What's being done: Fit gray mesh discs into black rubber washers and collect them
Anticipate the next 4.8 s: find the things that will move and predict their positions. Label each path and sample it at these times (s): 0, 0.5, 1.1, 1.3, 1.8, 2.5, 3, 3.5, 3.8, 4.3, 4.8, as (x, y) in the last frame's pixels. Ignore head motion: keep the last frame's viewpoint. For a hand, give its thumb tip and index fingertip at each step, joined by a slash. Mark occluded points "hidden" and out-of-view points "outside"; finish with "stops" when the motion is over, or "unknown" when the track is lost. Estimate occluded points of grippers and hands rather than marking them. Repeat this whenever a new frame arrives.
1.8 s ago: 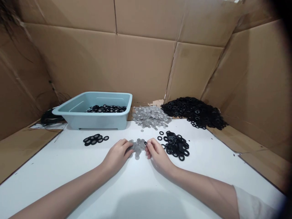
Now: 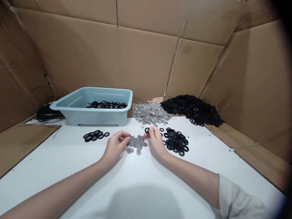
black rubber washer: (147, 130) (135, 145) (134, 145) (135, 145) (136, 143) (137, 147) (136, 146) (137, 144) (135, 148) (136, 148) (136, 150)
gray mesh disc: (131, 137) (134, 143) (134, 145) (134, 145) (136, 144) (136, 146) (136, 147) (137, 145) (135, 148) (135, 149) (136, 151)
left hand: (131, 137)/(131, 138) (134, 145)/(133, 142) (135, 146)/(128, 150) (133, 147)/(127, 151) (135, 145)/(131, 151) (136, 146)/(132, 154) (135, 147)/(129, 152) (135, 144)/(131, 150) (134, 143)/(133, 152) (138, 149)/(132, 153) (136, 144)/(134, 153)
right hand: (150, 127)/(148, 133) (138, 142)/(139, 149) (135, 149)/(137, 150) (135, 149)/(138, 149) (136, 143)/(140, 146) (135, 151)/(137, 151) (139, 148)/(139, 150) (138, 144)/(140, 146) (134, 152)/(138, 152) (136, 152)/(139, 153) (136, 152)/(139, 155)

